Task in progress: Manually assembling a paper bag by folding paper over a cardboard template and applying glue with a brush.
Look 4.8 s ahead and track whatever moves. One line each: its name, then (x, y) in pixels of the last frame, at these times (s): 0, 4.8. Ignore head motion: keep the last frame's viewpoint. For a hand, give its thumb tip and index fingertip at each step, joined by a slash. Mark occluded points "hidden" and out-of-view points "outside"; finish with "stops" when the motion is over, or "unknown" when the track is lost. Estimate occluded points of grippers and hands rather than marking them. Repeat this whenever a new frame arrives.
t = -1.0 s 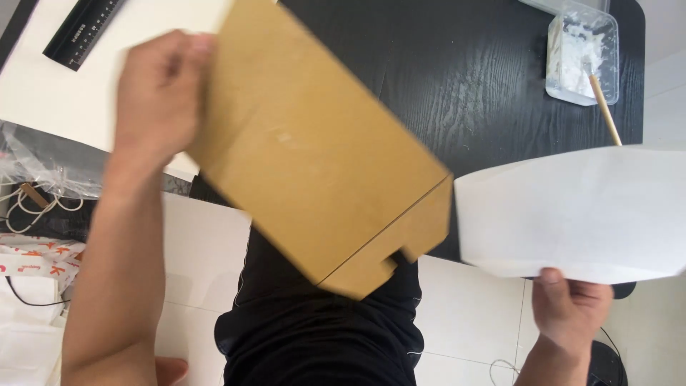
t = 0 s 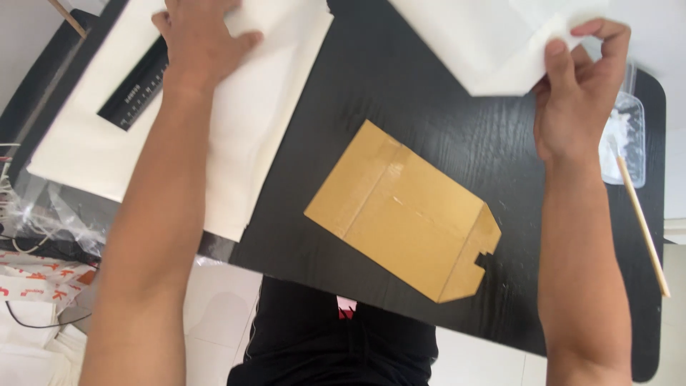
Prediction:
left hand: (263, 43)/(237, 13) (258, 65)/(255, 49)

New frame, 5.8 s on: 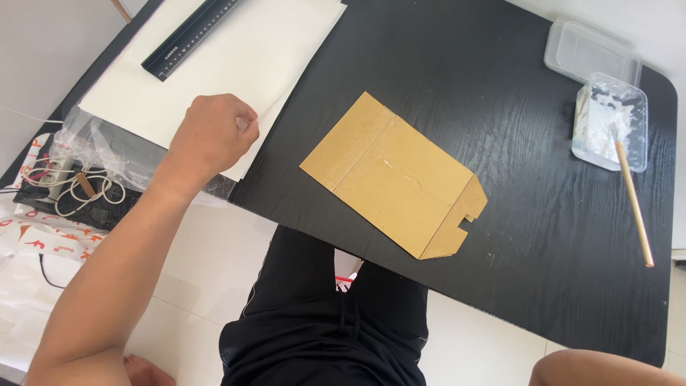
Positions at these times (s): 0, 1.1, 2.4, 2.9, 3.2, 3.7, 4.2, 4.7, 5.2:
brown cardboard template: (393, 176) (393, 176) (463, 207) (541, 235) (677, 219) (516, 102) (432, 139) (443, 129) (442, 129)
white paper sheet: (220, 66) (186, 32) (335, 129) (404, 148) (409, 158) (415, 163) (402, 161) (419, 153) (419, 153)
left hand: (256, 121)/(251, 120) (236, 114)/(233, 99) (355, 147)/(356, 130) (422, 152)/(419, 153) (407, 157)/(411, 146) (396, 114)/(398, 118) (372, 96)/(365, 104) (385, 108)/(385, 107) (386, 111)/(392, 104)
right hand: (642, 233)/(628, 225) (258, 120)/(258, 119) (419, 257)/(424, 220) (590, 376)/(567, 286) outside/(681, 339) (527, 157)/(542, 65) (496, 125)/(506, 93) (503, 140)/(498, 129) (500, 142)/(495, 131)

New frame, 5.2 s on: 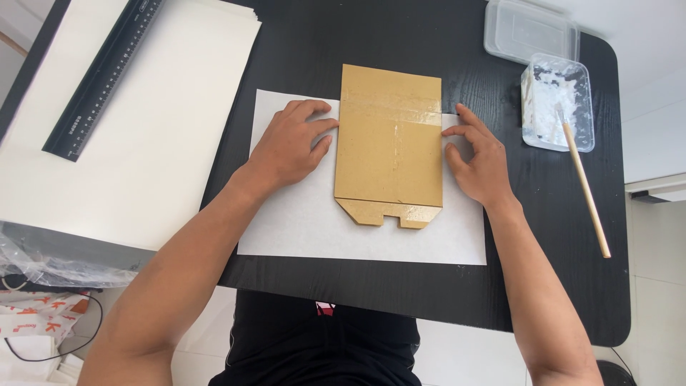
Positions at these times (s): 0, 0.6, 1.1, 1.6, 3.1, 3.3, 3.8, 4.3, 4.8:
left hand: (329, 136)/(334, 126) (334, 143)/(337, 125) (332, 144)/(332, 125) (324, 138)/(324, 134) (332, 142)/(327, 143) (334, 133)/(334, 135) (332, 135)/(335, 134) (328, 141)/(331, 138) (330, 143)/(330, 141)

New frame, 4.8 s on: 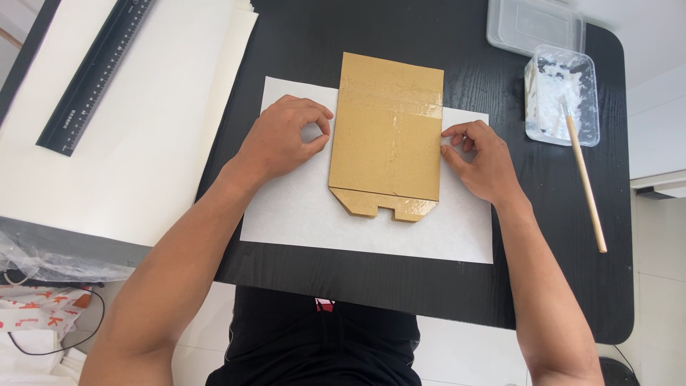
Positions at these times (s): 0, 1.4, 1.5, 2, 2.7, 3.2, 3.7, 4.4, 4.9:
left hand: (328, 137)/(328, 135) (326, 129)/(330, 127) (326, 128)/(330, 126) (325, 127)/(332, 119) stops

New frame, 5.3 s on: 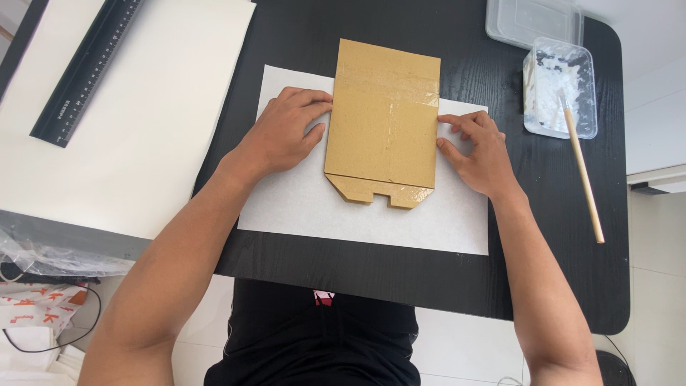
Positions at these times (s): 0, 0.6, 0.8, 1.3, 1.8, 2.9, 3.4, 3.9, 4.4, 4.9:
white paper sheet: (369, 161) (369, 161) (369, 161) (369, 161) (369, 161) (382, 171) (399, 170) (399, 169) (401, 168) (405, 167)
left hand: (324, 124)/(331, 108) (324, 124)/(332, 105) (324, 124)/(332, 106) (323, 125)/(331, 106) (309, 121)/(300, 68) (340, 134)/(323, 110) (425, 168)/(382, 147) (406, 161)/(397, 127) (359, 149)/(381, 137) (365, 160)/(385, 149)
right hand: (435, 139)/(439, 119) (436, 139)/(439, 118) (435, 139)/(439, 118) (435, 138)/(439, 118) (442, 143)/(447, 114) (438, 143)/(446, 119) (437, 141)/(439, 122) (437, 142)/(440, 122) (437, 142)/(439, 122) (449, 139)/(494, 97)

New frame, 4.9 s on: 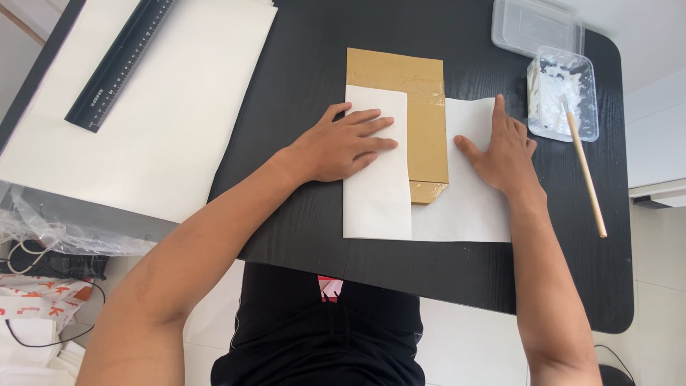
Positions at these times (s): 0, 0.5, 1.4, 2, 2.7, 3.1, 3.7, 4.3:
left hand: (376, 155)/(395, 145) (382, 170)/(395, 149) (387, 178)/(401, 144) (386, 179)/(401, 145) (387, 178)/(401, 145) (387, 177)/(399, 146) stops
right hand: (456, 138)/(499, 99) (492, 135)/(495, 144) (448, 126)/(447, 93) (398, 149)/(403, 119) (410, 138)/(396, 109) (412, 137)/(394, 111) (449, 111)/(454, 75) (429, 125)/(421, 88)

